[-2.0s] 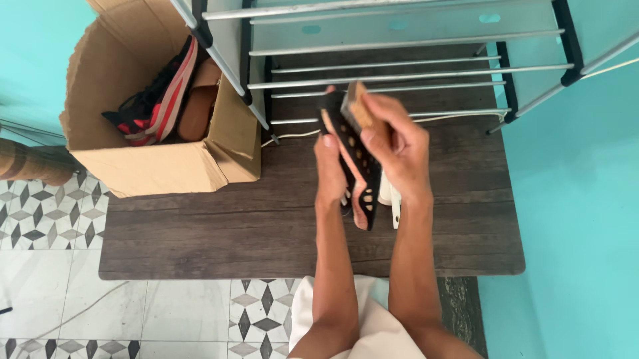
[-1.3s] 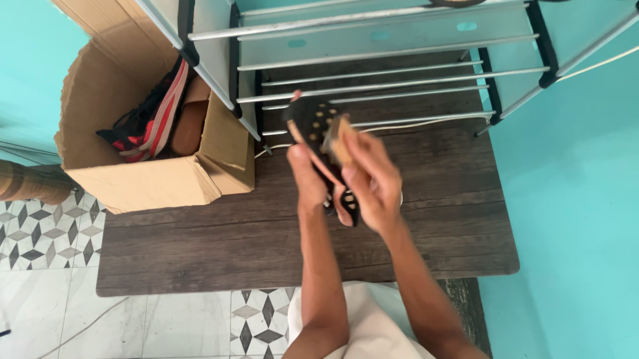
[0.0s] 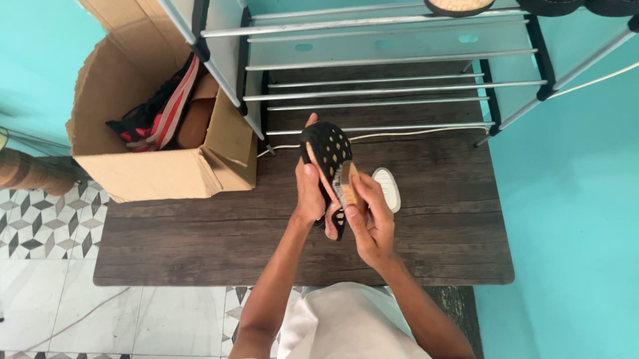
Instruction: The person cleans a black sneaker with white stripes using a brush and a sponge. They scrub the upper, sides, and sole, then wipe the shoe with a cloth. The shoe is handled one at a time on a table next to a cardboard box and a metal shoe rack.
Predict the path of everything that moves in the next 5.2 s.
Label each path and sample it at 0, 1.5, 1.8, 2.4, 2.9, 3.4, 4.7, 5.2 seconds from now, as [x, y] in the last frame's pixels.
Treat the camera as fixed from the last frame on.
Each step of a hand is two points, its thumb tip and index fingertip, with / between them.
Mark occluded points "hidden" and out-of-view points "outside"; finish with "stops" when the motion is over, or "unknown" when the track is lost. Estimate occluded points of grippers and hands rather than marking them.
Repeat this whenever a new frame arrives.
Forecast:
black sneaker with white stripes: [327, 175] [345, 212] [323, 181] [316, 183] [319, 184] [317, 200] [324, 183] [305, 178]
wooden shoe brush: [347, 185] [355, 178] [353, 206] [345, 212] [345, 209] [335, 188] [323, 213] [343, 199]
left hand: [309, 166]/[317, 118] [330, 201]/[362, 169] [302, 197]/[324, 142] [301, 204]/[312, 145] [298, 206]/[315, 143] [311, 222]/[321, 160] [291, 214]/[315, 151] [261, 193]/[293, 144]
right hand: [350, 206]/[353, 176] [357, 202]/[358, 181] [353, 228]/[354, 207] [346, 232]/[348, 210] [341, 230]/[345, 208] [336, 210]/[339, 186] [326, 234]/[323, 221] [341, 219]/[342, 203]

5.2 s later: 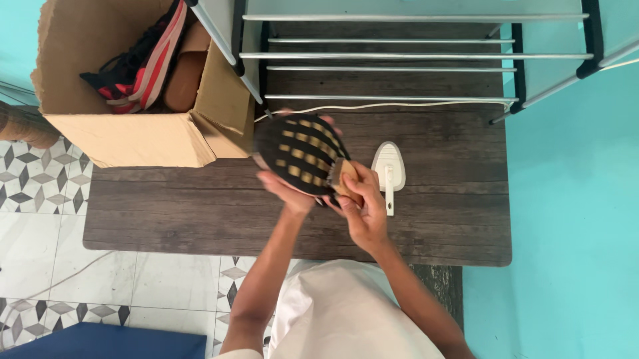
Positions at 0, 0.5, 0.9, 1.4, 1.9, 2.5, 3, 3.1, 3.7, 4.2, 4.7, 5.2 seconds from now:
black sneaker with white stripes: [303, 157] [304, 150] [285, 160] [320, 173] [288, 157] [278, 159] [269, 159] [274, 161] [284, 148] [289, 156] [267, 157] [262, 155]
wooden shoe brush: [344, 178] [340, 193] [338, 202] [350, 175] [361, 194] [375, 181] [356, 174] [342, 181] [346, 168] [335, 182] [349, 182] [345, 183]
left hand: [251, 174]/[290, 114] [264, 129]/[294, 112] [242, 121]/[273, 110] [325, 142]/[299, 125] [258, 135]/[254, 122] [236, 183]/[255, 126] [233, 197]/[209, 119] [240, 193]/[219, 119] [234, 177]/[244, 104] [246, 185]/[265, 110] [224, 196]/[234, 113] [223, 198]/[214, 114]
right hand: [341, 201]/[343, 183] [338, 206]/[332, 199] [335, 223]/[330, 204] [344, 187]/[339, 180] [352, 207]/[349, 193] [373, 204]/[378, 183] [354, 193]/[356, 173] [339, 204]/[340, 186] [343, 192]/[345, 171] [334, 207]/[332, 185] [344, 201]/[344, 179] [343, 201]/[343, 177]

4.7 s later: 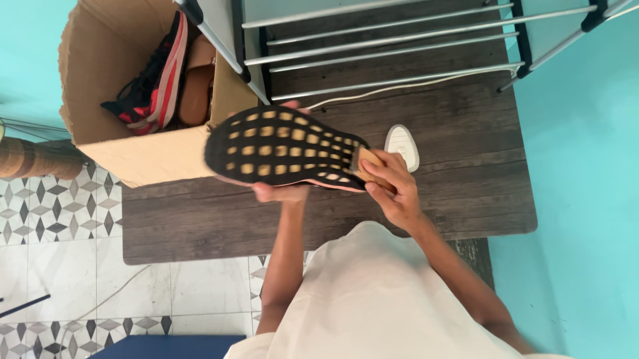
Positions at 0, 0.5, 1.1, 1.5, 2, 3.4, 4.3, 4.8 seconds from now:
black sneaker with white stripes: [288, 149] [282, 148] [321, 149] [359, 172] [384, 178] [395, 191] [398, 177] [407, 178]
wooden shoe brush: [368, 165] [364, 167] [358, 164] [368, 134] [389, 116] [363, 144] [366, 150] [375, 136]
left hand: [253, 189]/[252, 111] [252, 191]/[233, 114] [341, 188]/[297, 108] [376, 194]/[348, 121] [339, 152]/[336, 117] [377, 159]/[379, 130] [381, 165]/[380, 138] [389, 152]/[389, 121]
right hand: [365, 184]/[363, 162] [364, 184]/[362, 161] [357, 181]/[355, 150] [375, 153]/[376, 123] [404, 154]/[404, 118] [395, 144]/[393, 119] [429, 126]/[430, 101] [436, 129]/[435, 100]

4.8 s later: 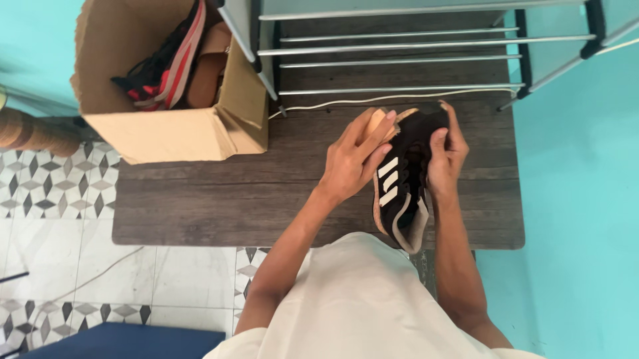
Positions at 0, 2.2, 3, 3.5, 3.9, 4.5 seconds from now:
black sneaker with white stripes: [406, 175] hidden [390, 166] [401, 145] [409, 149] [395, 142]
wooden shoe brush: [380, 127] [362, 133] [366, 134] [356, 121] [380, 108] [355, 110]
left hand: [392, 144]/[396, 113] [373, 130]/[367, 120] [375, 133]/[371, 120] [372, 118]/[346, 92] [396, 123]/[377, 85] [365, 119]/[357, 91]

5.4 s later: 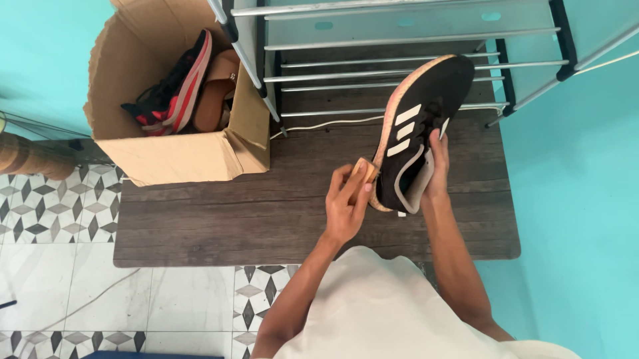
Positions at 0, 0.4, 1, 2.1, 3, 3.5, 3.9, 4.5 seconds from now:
black sneaker with white stripes: [417, 132] [394, 141] [427, 116] [462, 110] [472, 111] [471, 112] [473, 114] [484, 115]
wooden shoe brush: [363, 176] [357, 158] [370, 162] [370, 168] [372, 167] [362, 162] [349, 154] [374, 171]
left hand: [369, 182]/[365, 161] [363, 165]/[357, 144] [376, 172]/[371, 151] [383, 177]/[370, 161] [384, 176]/[365, 153] [375, 169]/[353, 148] [356, 163]/[340, 142] [378, 179]/[361, 158]
right hand: [436, 133]/[424, 120] [410, 148]/[393, 138] [443, 129]/[419, 117] [470, 129]/[441, 111] [475, 132]/[447, 111] [470, 133]/[441, 114] [476, 135]/[449, 115] [491, 136]/[467, 116]

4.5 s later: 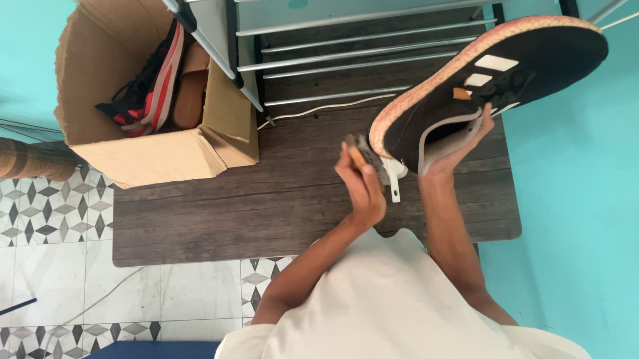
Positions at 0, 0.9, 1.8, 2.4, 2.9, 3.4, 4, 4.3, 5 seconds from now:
black sneaker with white stripes: [479, 92] [475, 99] [458, 94] [445, 102] [434, 108] [415, 110] [405, 123] [418, 115] [421, 123]
wooden shoe brush: [363, 158] [358, 138] [367, 162] [375, 159] [380, 154] [370, 141] [365, 115] [374, 139] [372, 148]
left hand: [367, 166]/[349, 144] [361, 143]/[350, 122] [364, 165]/[359, 140] [376, 170]/[376, 157] [382, 174]/[384, 153] [381, 155]/[379, 134] [374, 133]/[368, 102] [379, 155]/[373, 125] [368, 149]/[367, 126]
right hand: [487, 114]/[461, 93] [477, 123]/[450, 104] [476, 112]/[448, 102] [465, 107]/[436, 99] [454, 112]/[426, 107] [430, 113]/[404, 116] [419, 127]/[396, 131] [434, 122]/[405, 127] [438, 119]/[406, 119]

